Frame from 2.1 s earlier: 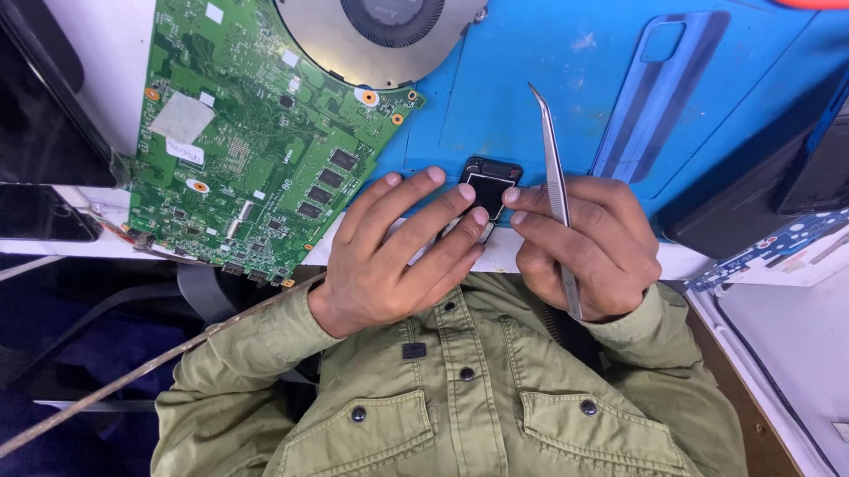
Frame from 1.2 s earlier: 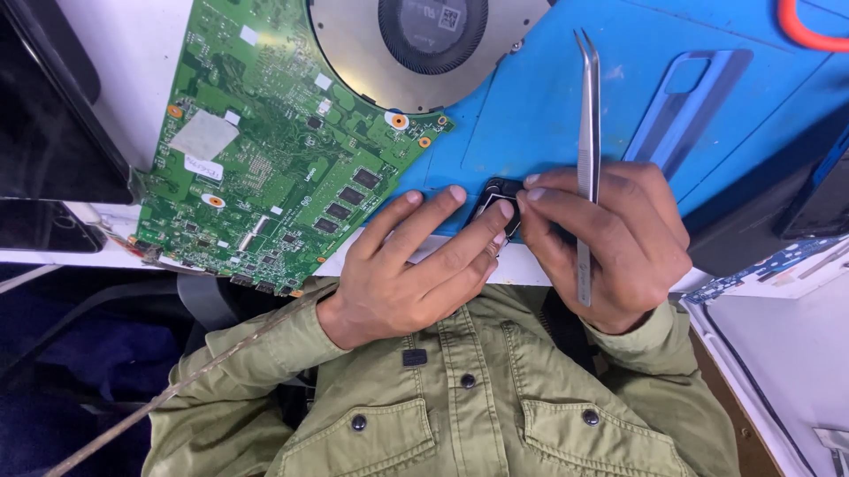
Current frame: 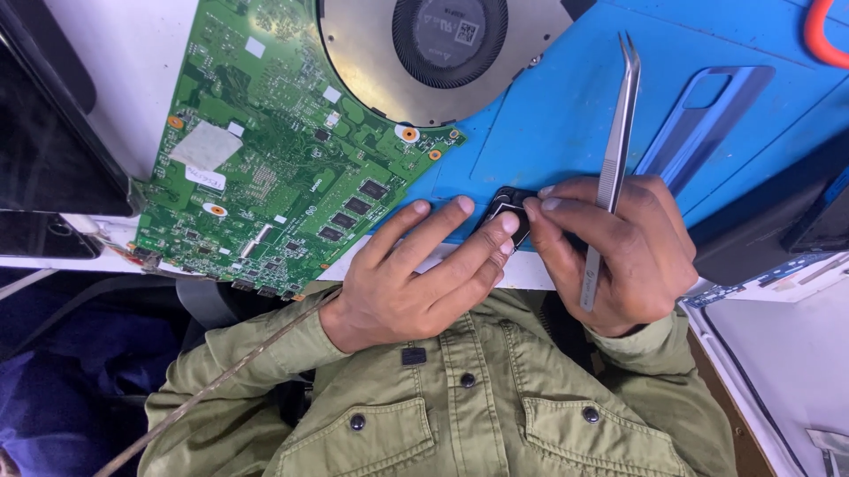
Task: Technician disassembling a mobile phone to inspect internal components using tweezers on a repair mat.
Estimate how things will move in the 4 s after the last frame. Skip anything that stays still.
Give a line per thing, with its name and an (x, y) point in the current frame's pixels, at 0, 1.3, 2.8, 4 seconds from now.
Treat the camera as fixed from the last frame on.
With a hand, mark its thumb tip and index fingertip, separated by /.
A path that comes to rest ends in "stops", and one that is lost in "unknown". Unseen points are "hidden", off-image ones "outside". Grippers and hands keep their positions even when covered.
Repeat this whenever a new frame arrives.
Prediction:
curved metal tweezers: (612, 174) (602, 180) (654, 243) (592, 225)
left hand: (503, 271)/(506, 250) (507, 261)/(504, 250) (521, 254)/(526, 242) (507, 260)/(521, 239)
right hand: (531, 206)/(551, 205) (546, 215)/(545, 210) (625, 294)/(583, 260) (532, 258)/(537, 232)

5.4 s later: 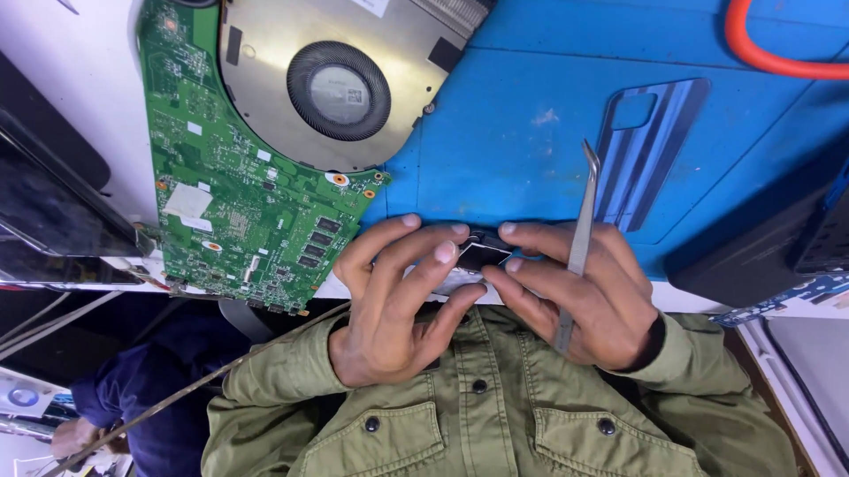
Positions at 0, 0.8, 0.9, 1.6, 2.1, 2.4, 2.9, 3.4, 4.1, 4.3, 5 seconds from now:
curved metal tweezers: (580, 246) (587, 243) (581, 243) (569, 282) (563, 286) (554, 279) (550, 280) (554, 280) (548, 277) (544, 279) (539, 278)
small black opened phone: (478, 258) (479, 263) (479, 265) (467, 316) (467, 327) (465, 321) (467, 320) (466, 317) (465, 317) (463, 317) (458, 318)
left hand: (476, 287)/(449, 250) (477, 286)/(475, 241) (478, 288)/(478, 245) (474, 336)/(481, 294) (473, 342)/(476, 311) (471, 333)/(471, 310) (474, 329)/(474, 309) (475, 324)/(472, 305) (472, 322)/(469, 307) (469, 324)/(466, 308) (464, 328)/(457, 316)
right hand: (498, 283)/(512, 266) (505, 277)/(520, 268) (505, 278)/(517, 267) (502, 328)/(510, 323) (498, 333)/(511, 324) (492, 328)/(501, 308) (488, 328)/(500, 308) (491, 324)/(501, 305) (482, 316)/(497, 305) stops

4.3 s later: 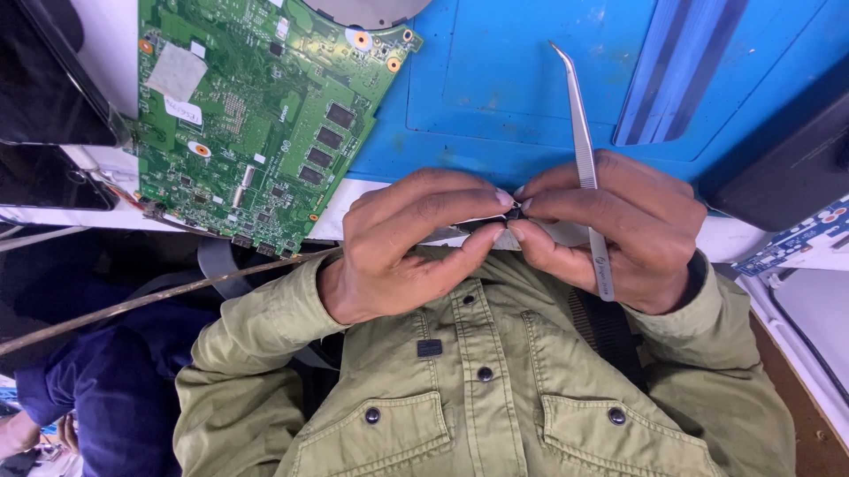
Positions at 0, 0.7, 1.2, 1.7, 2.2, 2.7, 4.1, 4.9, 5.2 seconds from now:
curved metal tweezers: (585, 170) (578, 171) (577, 172) (568, 179) (569, 189) (590, 210) (595, 230) (588, 216) (588, 210)
small black opened phone: (491, 220) (485, 220) (481, 225) (483, 228) (503, 248) (521, 251) (558, 274) (555, 257) (554, 249)
left hand: (499, 224)/(497, 202) (494, 227)/(489, 206) (493, 228)/(491, 208) (490, 234)/(484, 215) (492, 262)/(482, 239) (499, 261)/(499, 222) (545, 286)/(528, 267) (541, 265)/(525, 244) (548, 254)/(528, 246)
right hand: (510, 227)/(525, 209) (509, 227)/(525, 208) (511, 226)/(520, 200) (520, 253)/(511, 199) (510, 266)/(518, 223) (536, 267)/(539, 245) (586, 265)/(595, 259) (590, 254)/(582, 240) (584, 253)/(564, 235)

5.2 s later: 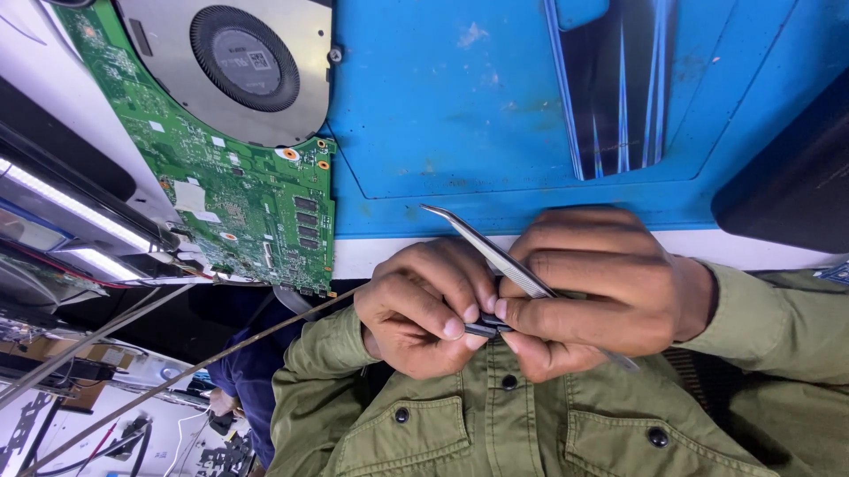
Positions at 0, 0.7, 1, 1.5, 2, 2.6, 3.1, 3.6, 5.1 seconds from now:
curved metal tweezers: (525, 281) (529, 252) (526, 247) (529, 233) (528, 233) (541, 222) (551, 224) (555, 227) (564, 215)
small black opened phone: (486, 327) (478, 299) (470, 290) (469, 278) (464, 282) (464, 281) (468, 280) (466, 280) (464, 273)
left hand: (482, 330)/(453, 330) (473, 303)/(450, 292) (460, 294)/(438, 283) (452, 286)/(443, 276) (445, 287)/(434, 278) (441, 278)/(423, 268) (435, 281)/(433, 264) (438, 281)/(434, 263) (432, 284)/(415, 258)
right hand: (509, 336)/(507, 305) (495, 313)/(496, 281) (483, 304)/(485, 273) (487, 286)/(480, 258) (485, 287)/(479, 256) (520, 299)/(482, 250) (518, 296)/(486, 255) (526, 307)/(484, 273) (515, 271)/(482, 242)

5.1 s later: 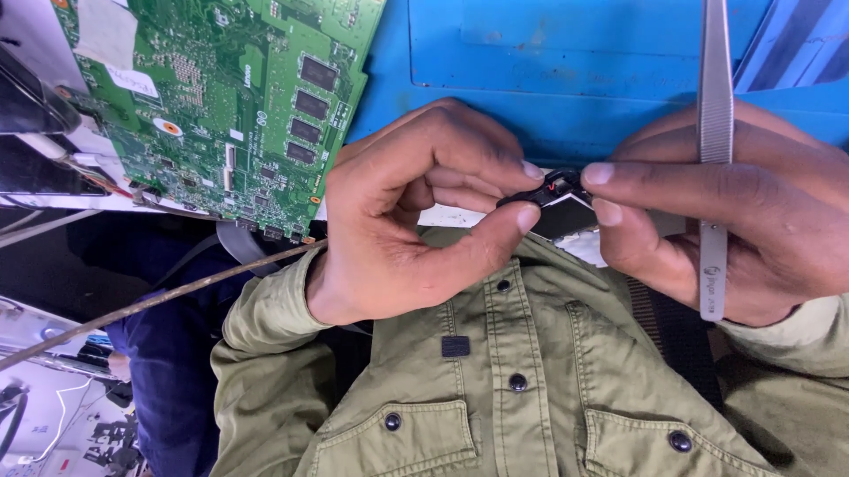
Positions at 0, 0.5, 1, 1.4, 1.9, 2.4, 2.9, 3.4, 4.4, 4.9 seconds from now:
curved metal tweezers: (715, 143) (712, 143) (716, 141) (714, 141) (714, 142) (731, 140) (744, 134) (748, 142) (786, 207) (804, 187)
small black opened phone: (560, 212) (562, 213) (563, 214) (565, 216) (568, 220) (569, 217) (580, 217) (573, 225) (585, 260) (586, 258)
left hand: (530, 218)/(518, 177) (533, 217)/(522, 179) (536, 219)/(522, 184) (537, 216)/(529, 184) (537, 222)/(528, 191) (534, 221)/(534, 183) (537, 243)/(540, 204) (543, 270)/(518, 218) (520, 374)/(534, 364) (523, 376)/(545, 356)
right hand: (602, 221)/(583, 174) (616, 243)/(582, 187) (610, 233)/(581, 182) (618, 252)/(586, 197) (619, 257)/(588, 205) (629, 259)/(601, 206) (618, 236)/(613, 187) (618, 229)/(612, 196) (643, 317)/(646, 302) (654, 317)/(655, 284)

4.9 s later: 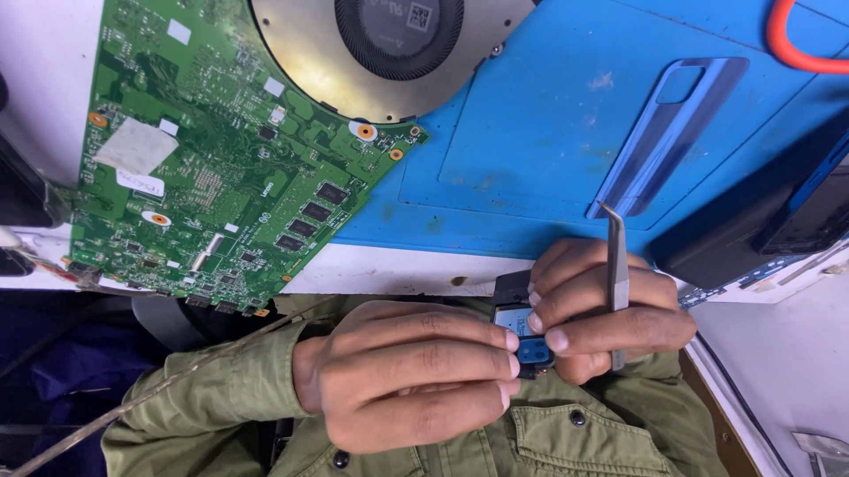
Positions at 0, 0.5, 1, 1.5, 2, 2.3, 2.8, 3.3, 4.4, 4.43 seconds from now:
curved metal tweezers: (618, 285) (620, 271) (604, 267) (593, 267) (583, 271) (587, 274) (612, 282) (619, 274) (618, 256) (619, 257)
small black opened phone: (520, 327) (508, 331) (492, 331) (486, 332) (478, 332) (483, 331) (506, 351) (512, 334) (514, 309) (516, 309)
left hand: (500, 409)/(507, 395) (487, 415)/(493, 398) (451, 402)/(470, 392) (468, 401)/(463, 394) (449, 392)/(455, 394) (474, 372)/(457, 389) (500, 372)/(489, 343) (503, 353)/(490, 319) (500, 309)/(472, 249) (501, 309)/(473, 249)
right hand: (557, 361)/(555, 339) (562, 355)/(563, 327) (551, 365)/(556, 330) (548, 374)/(553, 331) (532, 365)/(552, 332) (532, 362)/(552, 331) (538, 341)/(552, 330) (550, 332)/(561, 328) (546, 305)/(560, 290) (546, 305)/(559, 291)

